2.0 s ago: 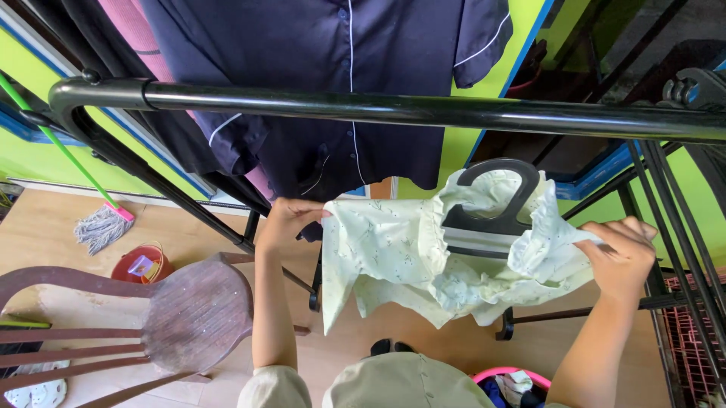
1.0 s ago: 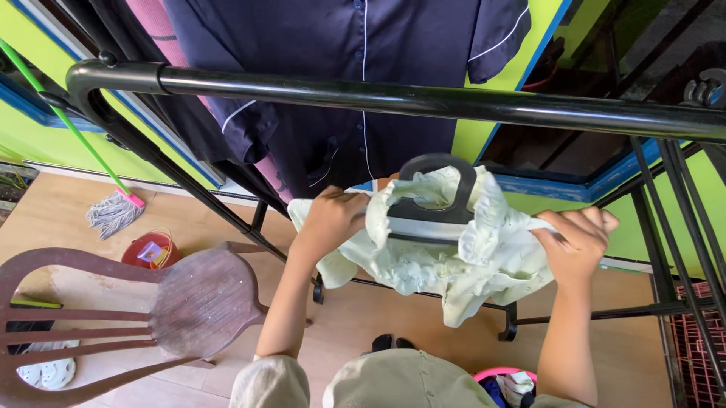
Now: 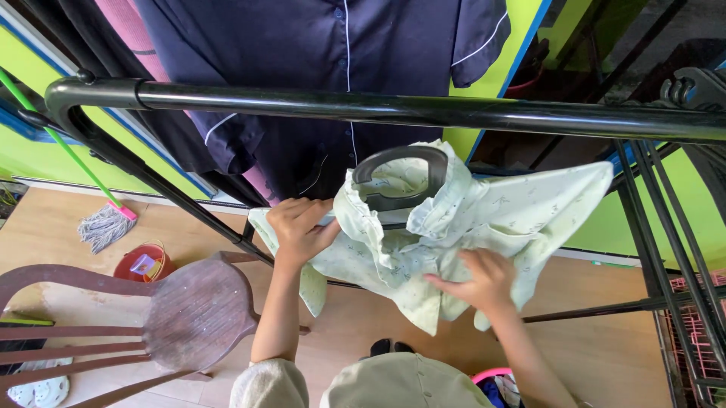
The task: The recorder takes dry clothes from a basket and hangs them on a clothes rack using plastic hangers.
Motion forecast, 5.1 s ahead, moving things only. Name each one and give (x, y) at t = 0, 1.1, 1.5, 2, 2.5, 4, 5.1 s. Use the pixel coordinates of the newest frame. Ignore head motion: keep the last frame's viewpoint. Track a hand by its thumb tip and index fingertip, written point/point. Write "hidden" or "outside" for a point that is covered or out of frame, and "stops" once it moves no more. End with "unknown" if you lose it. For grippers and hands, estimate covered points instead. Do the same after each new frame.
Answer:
pale green floral blouse: (431, 244) (411, 248) (416, 244) (422, 243) (432, 247) (432, 251) (410, 208)
black plastic hanger: (406, 204) (407, 200) (402, 201) (419, 193) (430, 186) (455, 194) (478, 128)
left hand: (344, 213)/(333, 203) (361, 222)/(349, 191) (359, 162)/(349, 162) (399, 192)/(380, 159) (431, 202)/(436, 187) (380, 190)/(355, 150) (355, 159)/(345, 146)
right hand: (437, 267)/(465, 255) (486, 205)/(502, 194) (480, 213)/(499, 210) (496, 212)/(512, 205) (488, 215)/(507, 208) (533, 206)/(555, 197) (541, 140)/(552, 116)

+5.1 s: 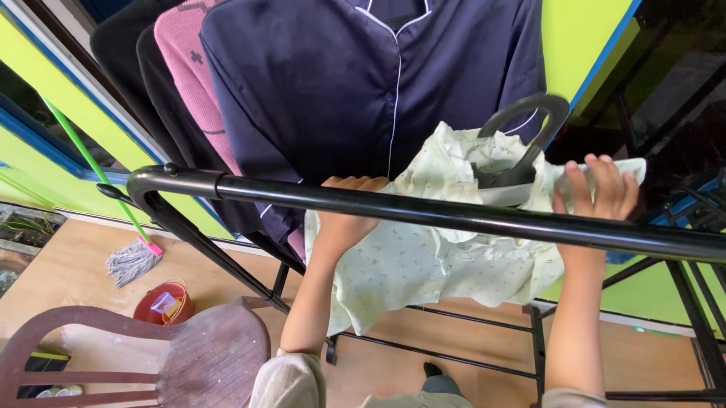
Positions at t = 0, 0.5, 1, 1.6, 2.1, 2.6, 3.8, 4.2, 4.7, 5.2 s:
pale green floral blouse: (437, 244) (443, 190) (433, 104) (440, 117) (435, 110) (462, 266) stops
black plastic hanger: (505, 176) (492, 80) outside outside outside outside hidden hidden hidden hidden
left hand: (391, 194)/(383, 182) (388, 88)/(364, 74) outside (358, 33)/outside (428, 71)/(400, 18) (433, 153)/(418, 112) outside outside outside outside
right hand: (556, 193)/(568, 172) (541, 96)/(541, 73) outside outside (464, 66)/(500, 15) (459, 144)/(481, 104) outside outside outside outside

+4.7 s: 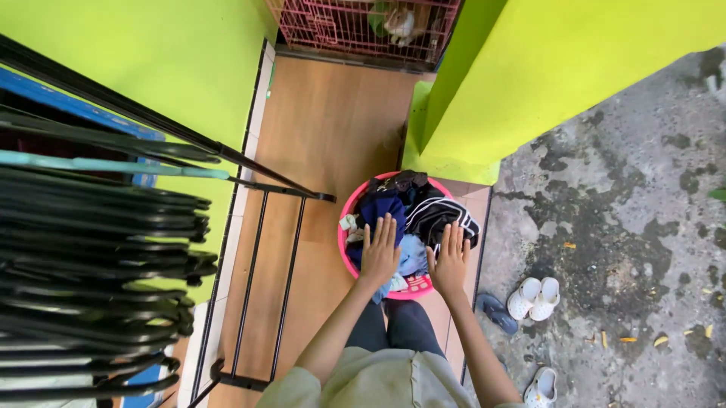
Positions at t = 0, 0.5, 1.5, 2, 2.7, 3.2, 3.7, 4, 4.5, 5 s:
light blue garment: (408, 258) (408, 258) (440, 231) (457, 201) (421, 179) (416, 189) (415, 201) (418, 213) (415, 189) (416, 182)
left hand: (401, 247)/(392, 218) (377, 280)/(395, 266) (373, 229)/(371, 228) (421, 263)/(417, 225) (387, 192)/(398, 195) (424, 224)/(416, 240) (415, 223)/(419, 190) (371, 211)/(370, 218) (366, 244)/(360, 236) (361, 256)/(362, 248)
right hand: (428, 247)/(450, 224) (399, 282)/(414, 255) (491, 237)/(478, 229) (511, 206)/(496, 199) (463, 195)/(462, 191) (450, 209)/(442, 198) (457, 226)/(436, 224) (448, 231)/(442, 228) (422, 242)/(419, 228) (419, 247)/(416, 241)

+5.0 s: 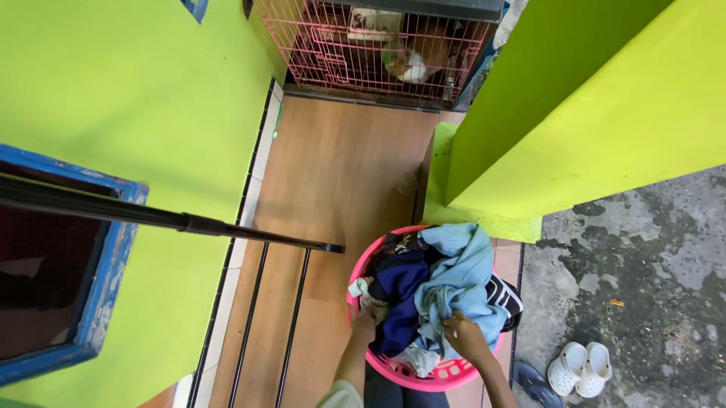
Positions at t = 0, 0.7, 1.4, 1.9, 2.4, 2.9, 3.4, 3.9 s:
light blue garment: (459, 283) outside outside outside outside outside hidden hidden
pale green floral pants: (366, 297) (396, 339) (537, 382) (370, 388) outside outside outside outside
left hand: (373, 329)/(374, 316) (438, 319)/(439, 309) (446, 334)/(433, 286) (325, 363)/(320, 324) outside outside outside outside
right hand: (448, 331)/(443, 321) (422, 326)/(419, 312) (521, 264)/(500, 246) (351, 262)/(337, 248) (177, 373)/(172, 360) outside outside outside

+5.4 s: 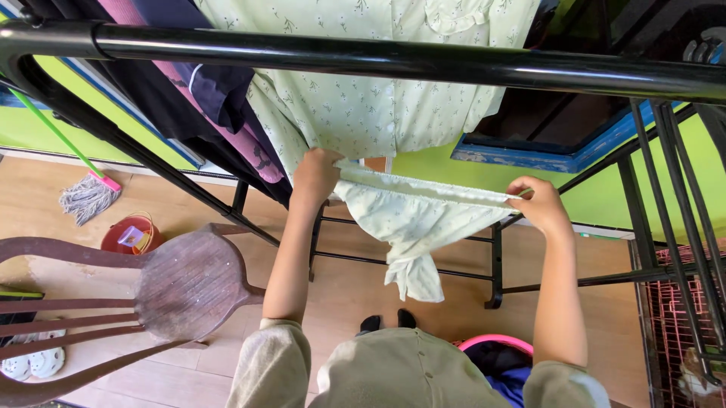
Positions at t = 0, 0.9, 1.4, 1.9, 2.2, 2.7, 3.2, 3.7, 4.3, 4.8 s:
pale green floral pants: (414, 221) (451, 165) (435, 215) (418, 279) (423, 269) (401, 280) (402, 297) (400, 288) (392, 269) (346, 264)
black plastic hanger: hidden hidden hidden hidden hidden outside outside outside (510, 311) (474, 226)
left hand: (332, 169)/(340, 154) (349, 133)/(372, 103) (342, 150)/(347, 137) (338, 236)/(351, 242) (351, 233)/(370, 228) (372, 243)/(382, 230) (386, 242)/(393, 232) (386, 251)/(399, 252) (380, 235)/(377, 240) (341, 211)/(343, 210)
right hand: (508, 203)/(507, 194) (588, 139)/(613, 113) (577, 176)/(573, 137) (514, 266)/(491, 256) (527, 261)/(509, 250) outside outside outside (545, 335)/(546, 323) (532, 275)/(529, 252)

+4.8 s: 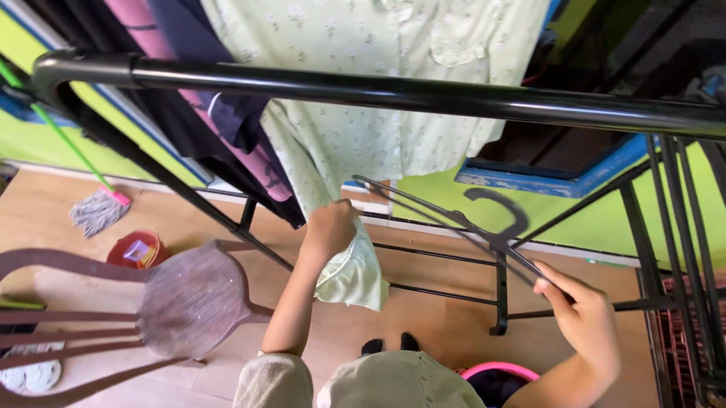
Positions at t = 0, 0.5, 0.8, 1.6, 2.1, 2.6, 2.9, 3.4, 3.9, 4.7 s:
pale green floral pants: (354, 274) (337, 262) (335, 253) (357, 256) (343, 261) (344, 263) (372, 248) (360, 252) (371, 254) (379, 245)
black plastic hanger: (482, 235) (488, 254) (476, 244) (430, 242) (482, 251) (413, 241) (429, 219) (388, 205) (397, 219) (396, 208)
left hand: (348, 221)/(350, 220) (318, 193)/(311, 179) (320, 185)/(316, 171) (356, 213)/(361, 197) (300, 187)/(307, 167) (363, 213)/(367, 194) (371, 208)/(351, 217) (326, 197)/(308, 208) (337, 203)/(315, 209) (348, 200)/(324, 202)
right hand: (542, 283)/(538, 261) (561, 303)/(558, 276) (541, 289)/(539, 264) (502, 278)/(495, 256) (546, 289)/(542, 268) (467, 275)/(458, 255) (486, 251)/(499, 236) (474, 253)/(484, 254) (487, 261)/(496, 265) (500, 241)/(546, 264)

